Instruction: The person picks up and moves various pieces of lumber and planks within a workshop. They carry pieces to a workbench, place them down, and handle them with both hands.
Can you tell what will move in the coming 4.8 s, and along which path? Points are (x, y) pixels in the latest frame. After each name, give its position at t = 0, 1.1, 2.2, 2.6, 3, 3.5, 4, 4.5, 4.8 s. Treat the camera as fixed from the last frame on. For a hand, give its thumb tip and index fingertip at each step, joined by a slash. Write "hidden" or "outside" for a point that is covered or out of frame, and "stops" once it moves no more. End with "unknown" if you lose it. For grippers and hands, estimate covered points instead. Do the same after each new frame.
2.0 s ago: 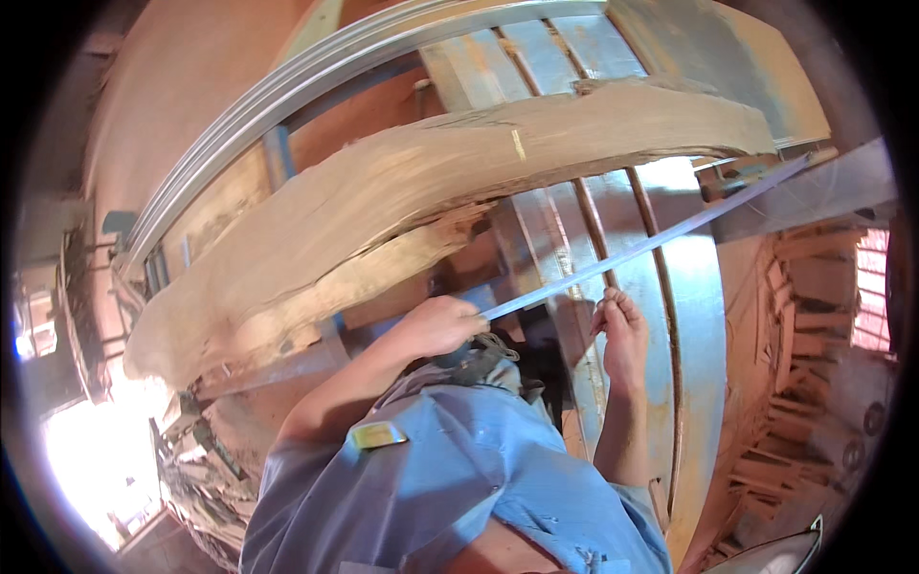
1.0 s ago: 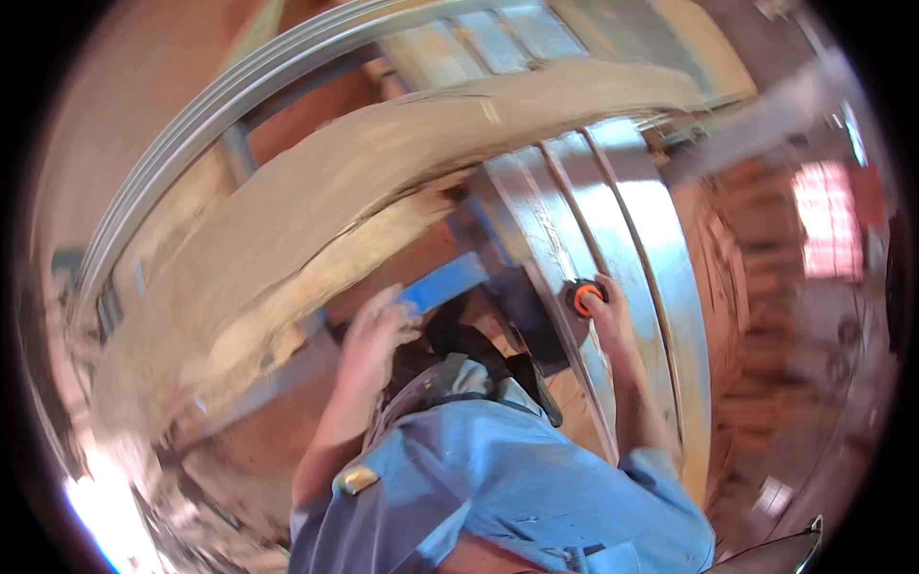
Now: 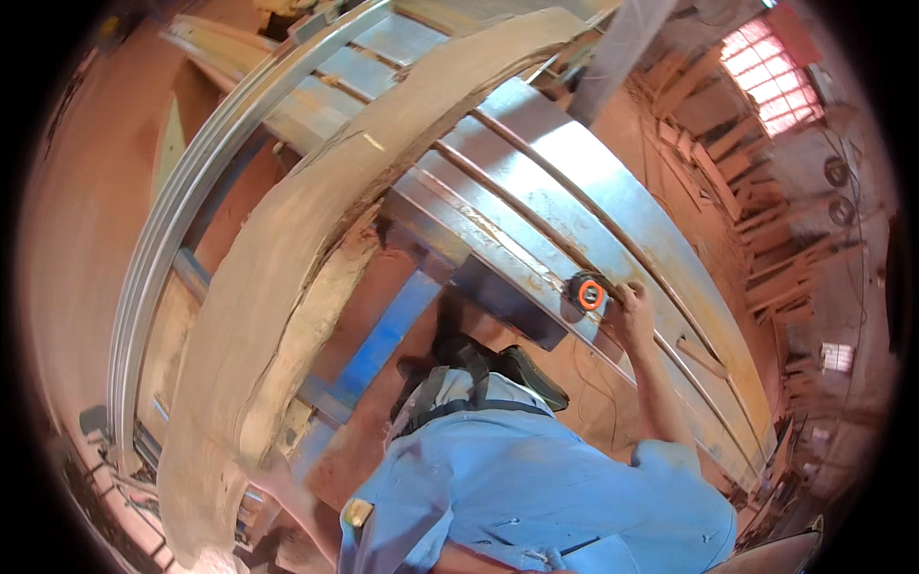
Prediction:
long live-edge wooden slab: (294, 251) (304, 266) (282, 325) (286, 321) (288, 330) (283, 324) (296, 270) (279, 250) (274, 260)
left hand: (235, 454)/(238, 446) (249, 463)/(246, 451) (260, 386)/(267, 368) (251, 458)/(264, 440) (234, 474)/(231, 457) (238, 483)/(232, 461) (230, 488)/(228, 471) (207, 440)/(205, 424) (208, 429)/(207, 413)
right hand: (617, 296)/(621, 287) (338, 282)/(330, 287) (343, 208)/(332, 229) (337, 212)/(335, 225) (338, 207)/(339, 220) (350, 213)/(332, 222) (344, 232)/(333, 244) (350, 171)/(328, 188) (311, 223)/(306, 230)

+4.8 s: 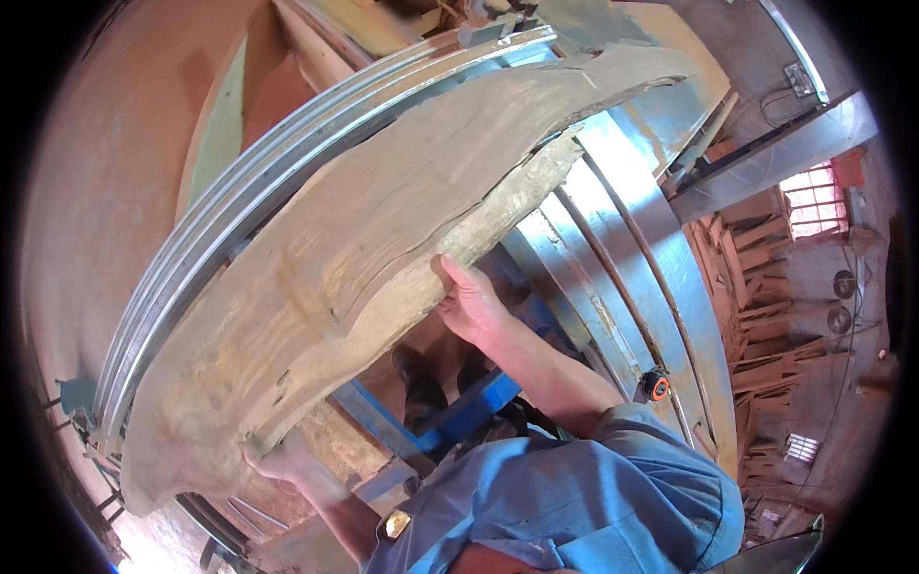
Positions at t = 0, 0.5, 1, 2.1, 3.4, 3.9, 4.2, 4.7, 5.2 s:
long live-edge wooden slab: (352, 258) (358, 230) (354, 240) (356, 192) (350, 254) (316, 294) (315, 294) (321, 430) (321, 430)
left hand: (241, 438)/(235, 413) (256, 426)/(250, 405) (249, 443)/(243, 422) (233, 433)/(236, 409) (322, 333)/(325, 314) (354, 330)/(353, 317) (482, 390)/(450, 380) (475, 406)/(452, 377) (452, 408)/(435, 380)
right hand: (450, 256)/(437, 259) (454, 227)/(447, 226) (452, 233)/(445, 231) (446, 222)/(431, 219) (461, 213)/(443, 213) (476, 198)/(453, 200) (469, 196)/(448, 203) (539, 410)/(537, 410) (520, 399)/(530, 381)

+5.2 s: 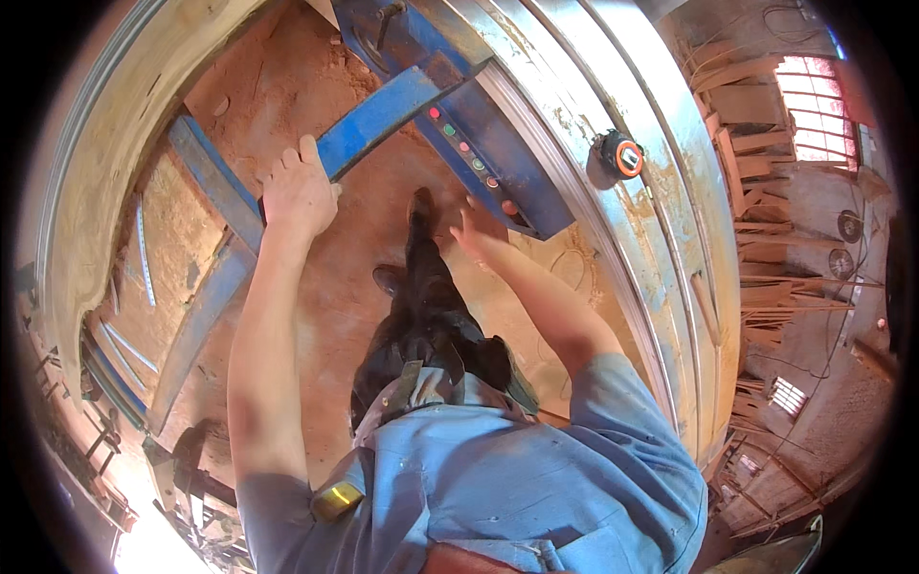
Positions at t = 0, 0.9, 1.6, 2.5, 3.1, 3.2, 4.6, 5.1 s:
long live-edge wooden slab: (115, 122) (115, 122) (115, 122) outside outside outside outside outside
left hand: (331, 188)/(305, 144) (337, 201)/(306, 151) (337, 198)/(304, 154) (160, 97)/(176, 85) (158, 107)/(171, 95) (158, 109)/(170, 96) (153, 118)/(165, 106) (157, 109)/(180, 92)
right hand: (456, 226)/(470, 204) (435, 168)/(446, 148) (394, 78)/(406, 91) outside stops

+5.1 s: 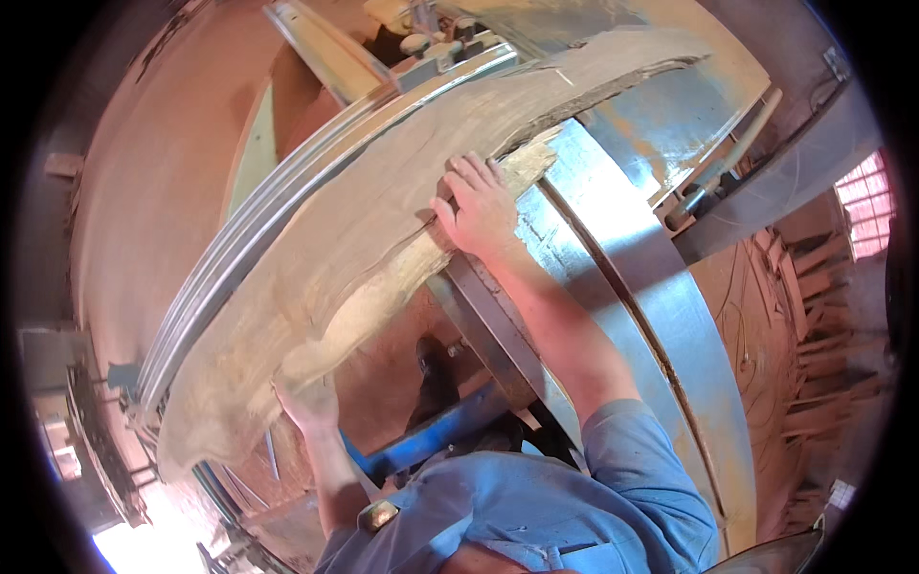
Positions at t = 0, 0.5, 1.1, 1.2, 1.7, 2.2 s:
long live-edge wooden slab: (366, 237) (379, 233) (390, 205) stops
sliding saw carriage with blue frame and aluminium fence: (352, 448) (352, 448) (327, 416) stops
left hand: (275, 371)/(290, 349) (281, 223)/(265, 215) (311, 184)/(284, 184) stops

